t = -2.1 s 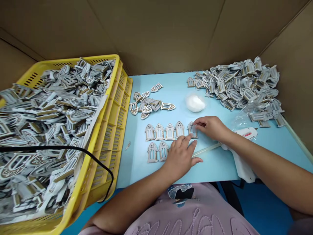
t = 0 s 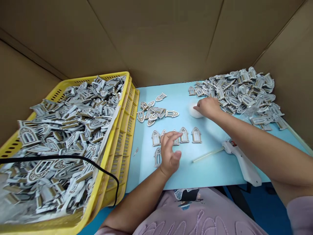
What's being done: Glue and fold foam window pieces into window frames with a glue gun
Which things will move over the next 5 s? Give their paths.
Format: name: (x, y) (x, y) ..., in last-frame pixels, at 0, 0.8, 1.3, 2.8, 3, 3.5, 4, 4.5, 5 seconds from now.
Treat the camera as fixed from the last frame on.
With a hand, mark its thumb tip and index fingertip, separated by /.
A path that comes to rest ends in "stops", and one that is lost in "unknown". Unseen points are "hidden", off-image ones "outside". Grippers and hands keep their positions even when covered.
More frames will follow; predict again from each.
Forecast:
thin translucent foam window piece: hidden (175, 145) (170, 155) hidden hidden hidden (170, 156) stops
left hand: (180, 151)/(182, 135) (171, 151)/(173, 155) (168, 177)/(169, 174) (162, 183)/(161, 182) (163, 183)/(161, 182) (164, 182)/(162, 181) (154, 184)/(159, 182) (162, 179)/(165, 168) (164, 180)/(167, 170)
right hand: (194, 107)/(199, 106) (173, 150)/(174, 147) (172, 152)/(167, 148) (160, 157)/(155, 156) (159, 156)/(154, 157) (159, 158)/(156, 158) (162, 170)/(159, 171) (205, 95)/(206, 95) (258, 164)/(247, 168)

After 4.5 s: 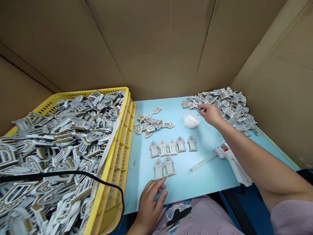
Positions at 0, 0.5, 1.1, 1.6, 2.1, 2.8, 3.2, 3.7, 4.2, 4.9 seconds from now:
left hand: (164, 190)/(167, 178) (166, 191)/(169, 180) (166, 190)/(168, 179) (169, 187)/(170, 177) (212, 187)/(214, 181) (200, 184)/(202, 188) (199, 180)/(201, 185) (205, 187)/(208, 185) (194, 177)/(195, 180) (187, 206)/(184, 216)
right hand: (198, 107)/(199, 108) (245, 155)/(238, 160) (252, 163)/(257, 172) (245, 162)/(247, 172) (208, 179)/(213, 179) (204, 185)/(211, 184) (212, 195)/(213, 192) (210, 179)/(208, 189) (204, 183)/(198, 184) (234, 161)/(239, 152)

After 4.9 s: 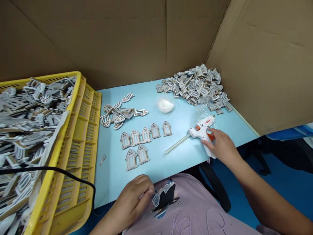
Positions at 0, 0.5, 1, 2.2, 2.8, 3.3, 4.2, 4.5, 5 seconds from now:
white hot glue gun: (203, 131) (207, 129) (236, 135) (250, 138) (244, 142) (222, 147) stops
crumpled clear plastic wrap: (203, 114) (203, 114) (255, 103) (194, 120) (200, 128) (195, 128) (201, 129) (200, 127) (200, 135)
left hand: (153, 189)/(150, 198) (151, 196)/(150, 204) (192, 179)/(184, 187) (187, 118)/(183, 116) (188, 134)/(196, 130) (189, 134)/(188, 122) (193, 136)/(197, 131) (193, 136)/(196, 133) (193, 135)/(194, 134)
right hand: (204, 139)/(210, 130) (208, 140)/(211, 133) (229, 146)/(226, 136) (246, 148)/(234, 144) (243, 157)/(233, 152) (220, 158)/(214, 152) (221, 158)/(215, 153) (223, 158)/(217, 154) (226, 158)/(217, 155)

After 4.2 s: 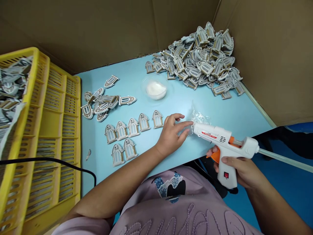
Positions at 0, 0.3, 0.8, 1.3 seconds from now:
white hot glue gun: (225, 144) (224, 143) (223, 143) (239, 145)
crumpled clear plastic wrap: (199, 119) (197, 118) (197, 127) (204, 117)
left hand: (187, 129)/(192, 123) (188, 128)/(191, 125) (187, 128)/(188, 127) (190, 120)/(191, 115)
right hand: (221, 157)/(213, 150) (223, 157)/(215, 152) (226, 158)/(216, 153) (244, 166)/(232, 157)

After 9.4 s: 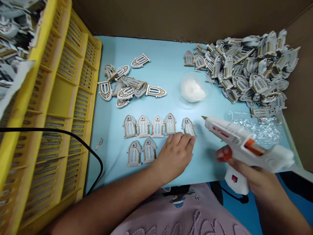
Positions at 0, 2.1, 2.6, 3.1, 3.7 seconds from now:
white hot glue gun: (242, 145) hidden (221, 187) (244, 178) (275, 176)
arched window frame: (188, 127) (188, 154) (187, 154) (188, 153) (189, 151)
left hand: (193, 153)/(198, 139) (188, 166)/(188, 138) (189, 166)/(189, 137) (189, 167)/(189, 139) (190, 165)/(194, 142)

